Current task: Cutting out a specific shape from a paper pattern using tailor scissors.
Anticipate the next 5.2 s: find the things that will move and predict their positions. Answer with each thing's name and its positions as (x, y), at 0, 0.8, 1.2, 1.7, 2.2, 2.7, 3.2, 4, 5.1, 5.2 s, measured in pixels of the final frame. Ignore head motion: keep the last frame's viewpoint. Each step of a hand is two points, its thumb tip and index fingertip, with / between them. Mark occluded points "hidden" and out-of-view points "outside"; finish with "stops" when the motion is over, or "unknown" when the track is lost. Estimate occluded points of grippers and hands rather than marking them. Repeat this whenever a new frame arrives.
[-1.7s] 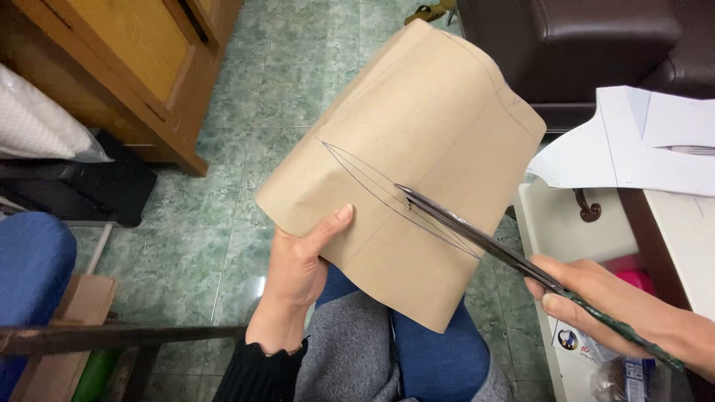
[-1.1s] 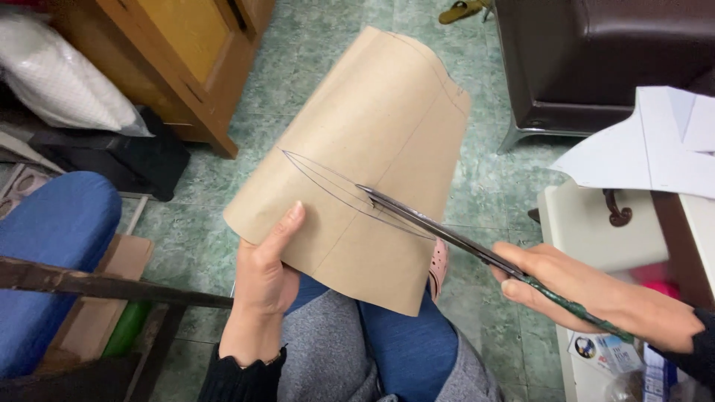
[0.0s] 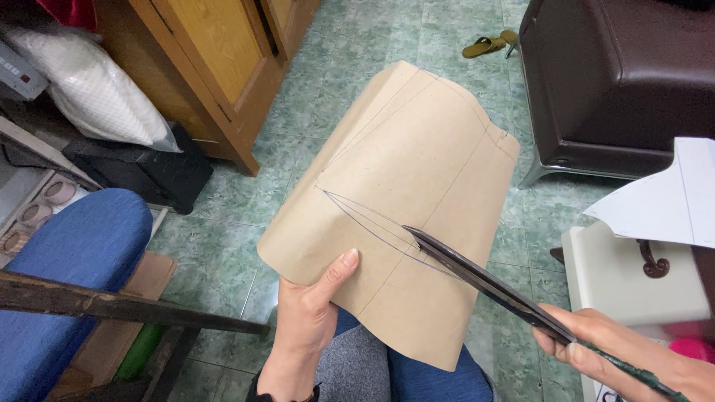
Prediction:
brown paper pattern: (400, 212) (400, 211) (400, 211) (399, 211) (402, 211) (406, 213) (409, 214) (410, 218) stops
tailor scissors with green handles: (534, 314) (542, 318) (542, 317) (542, 315) (545, 316) (548, 317) (552, 318) (542, 313) (549, 313) (548, 312)
left hand: (352, 256)/(331, 214) (355, 259)/(334, 216) (355, 259)/(333, 218) (353, 262)/(331, 216) (356, 261)/(336, 219) (360, 263)/(335, 215) (360, 261)/(338, 215) (364, 265)/(344, 218) (367, 265)/(348, 222) (367, 264)/(348, 223)
right hand: (562, 347)/(554, 360) (557, 349)/(556, 363) (561, 350)/(561, 363) (556, 347)/(560, 361) (560, 348)/(568, 360) (559, 344)/(573, 359) (568, 350)/(570, 363) (557, 345)/(566, 360) (569, 343)/(573, 360) (565, 344)/(573, 358)

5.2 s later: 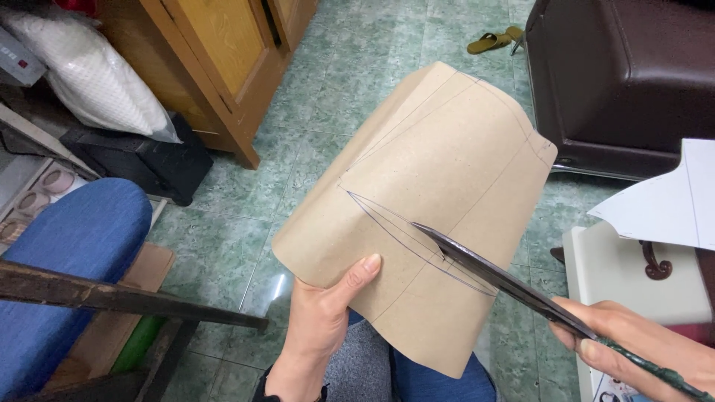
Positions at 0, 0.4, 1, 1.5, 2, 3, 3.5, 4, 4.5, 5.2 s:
brown paper pattern: (422, 216) (427, 218) (429, 218) (434, 222) (434, 223) (439, 226) (440, 227) (435, 218) (440, 226) (439, 226)
left hand: (373, 261)/(353, 218) (378, 264)/(362, 224) (379, 264)/(365, 224) (386, 268)/(376, 230) (386, 268)/(374, 230) (393, 273)/(382, 233) (396, 275)/(384, 235) (359, 241)/(343, 203) (371, 254)/(355, 214) (371, 256)/(355, 215)
right hand: (573, 346)/(578, 359) (563, 340)/(570, 352) (560, 336)/(576, 351) (551, 334)/(567, 355) (552, 332)/(566, 353) (558, 332)/(572, 349) (558, 332)/(574, 350) (571, 334)/(572, 358) stops

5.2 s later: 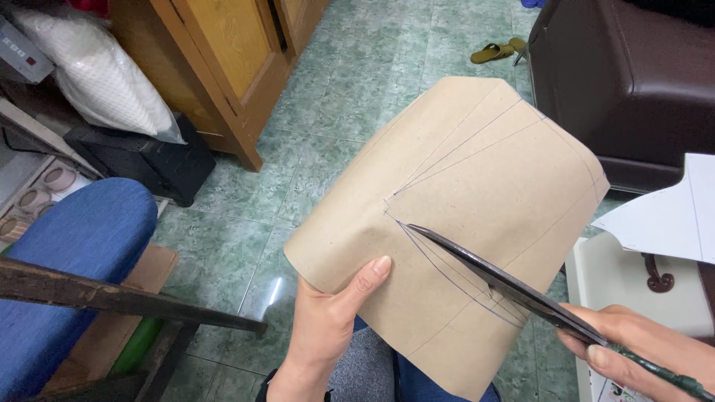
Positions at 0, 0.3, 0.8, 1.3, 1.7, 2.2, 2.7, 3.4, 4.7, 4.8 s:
brown paper pattern: (451, 234) (457, 236) (459, 235) (460, 235) (461, 234) (457, 233) (436, 222) (427, 207) (442, 233) (442, 231)
tailor scissors with green handles: (559, 317) (558, 315) (562, 315) (562, 313) (564, 313) (559, 312) (593, 333) (585, 339) (600, 322) (598, 323)
left hand: (383, 264)/(367, 221) (387, 268)/(375, 228) (390, 269)/(377, 231) (391, 266)/(381, 232) (392, 266)/(380, 230) (389, 266)/(375, 227) (364, 244)/(342, 203) (335, 223)/(338, 197) (402, 278)/(390, 235) (402, 277)/(392, 236)
right hand: (578, 343)/(587, 367) (580, 342)/(591, 366) (585, 348)/(594, 364) (583, 345)/(584, 365) (582, 345)/(592, 361) (571, 338)/(592, 359) (627, 374)/(623, 388) (603, 380)/(620, 381) (619, 371)/(632, 345) (614, 371)/(635, 355)

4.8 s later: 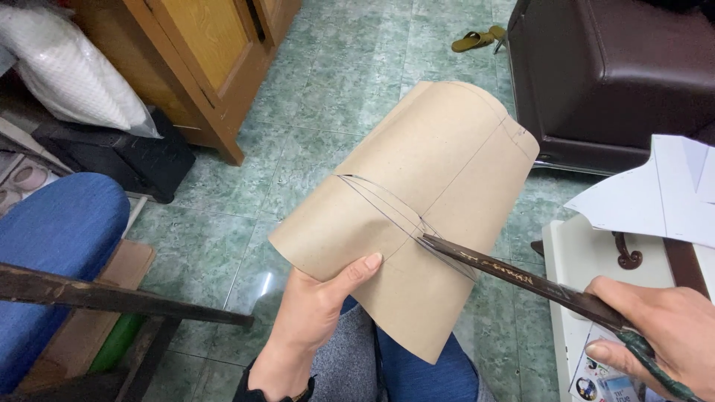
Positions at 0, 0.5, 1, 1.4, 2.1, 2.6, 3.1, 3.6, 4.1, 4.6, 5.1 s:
tailor scissors with green handles: (567, 298) (566, 298) (570, 299) (563, 299) (557, 302) (553, 300) (547, 301) (548, 299) (541, 300) (533, 300) (530, 294)
left hand: (374, 259)/(365, 219) (375, 262)/(368, 222) (373, 263)/(369, 224) (376, 266)/(368, 220) (358, 246)/(333, 200) (366, 248)/(344, 204) (368, 248)/(346, 207) (371, 247)/(352, 208) (369, 238)/(366, 222) (371, 229)/(368, 209) (377, 230)/(371, 211)
right hand: (581, 342)/(601, 326) (578, 333)/(612, 325) (586, 341)/(615, 334) (575, 341)/(607, 331) (572, 345)/(596, 333) (565, 337)/(591, 330) (559, 339)/(587, 338) (555, 334)/(584, 335) (559, 336)/(576, 340) (552, 335)/(577, 349) (549, 330)/(565, 345)

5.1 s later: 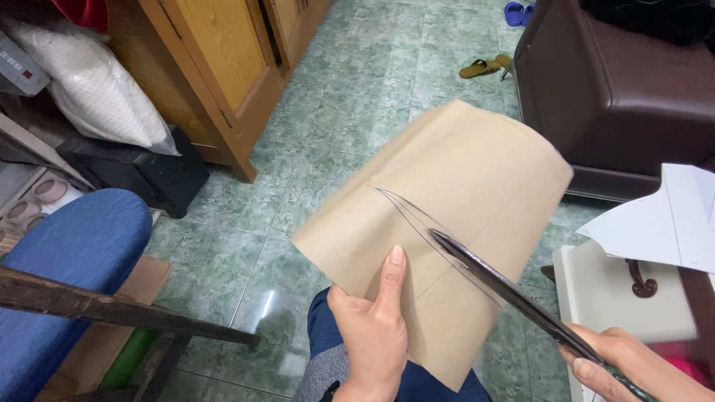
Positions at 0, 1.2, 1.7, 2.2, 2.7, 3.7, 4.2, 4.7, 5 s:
brown paper pattern: (440, 234) (428, 217) (433, 218) (441, 221) (436, 210) (417, 203) (417, 207) stops
tailor scissors with green handles: (545, 322) (573, 335) (560, 311) (547, 312) (552, 317) (538, 313) stops
left hand: (397, 254)/(390, 235) (395, 249)/(383, 222) (399, 245)/(391, 218) (375, 257)/(380, 233) (391, 233)/(378, 205) (392, 237)/(374, 214) (391, 240)/(376, 219) (384, 238)/(367, 215) (378, 234)/(364, 215)
right hand: (566, 360)/(583, 376) (592, 390)/(621, 369) (571, 353)/(612, 347) (553, 353)/(574, 354) (567, 362)/(589, 370) (552, 360)/(575, 367) (554, 362)/(576, 368) (558, 367)/(572, 370) (561, 366)/(577, 371)

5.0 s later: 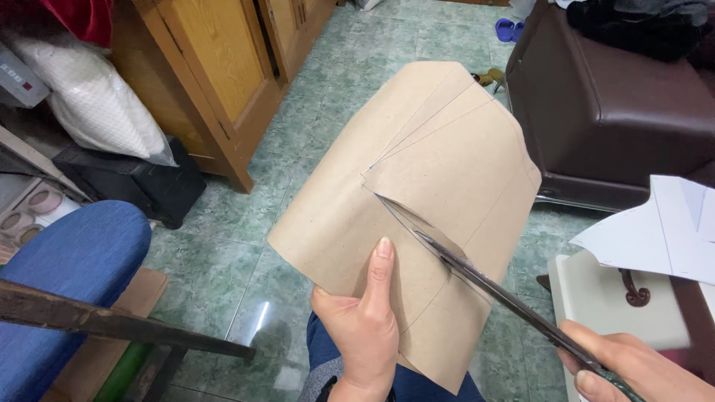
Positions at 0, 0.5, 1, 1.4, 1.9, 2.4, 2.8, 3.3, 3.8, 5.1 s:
brown paper pattern: (416, 221) (418, 218) (420, 219) (423, 221) (434, 221) (438, 223) (437, 223) (438, 222) (436, 223) (432, 224)
tailor scissors with green handles: (538, 324) (531, 318) (512, 305) (515, 309) (526, 314) (540, 326) stops
left hand: (383, 245)/(369, 226) (390, 249)/(377, 230) (402, 254)/(391, 236) (402, 257)/(394, 239) (404, 259)/(387, 236) (405, 260)/(384, 235) (404, 259)/(383, 234) (405, 259)/(386, 237) (404, 259)/(385, 235) (406, 262)/(390, 241)
right hand: (562, 375)/(578, 381) (553, 369)/(561, 376) (536, 361)/(548, 364) (536, 357)/(538, 363) (558, 364)/(549, 369) (565, 367)/(567, 374) (566, 372)/(551, 370) (569, 373)/(533, 355) (567, 372)/(560, 377) (558, 370)/(569, 378)

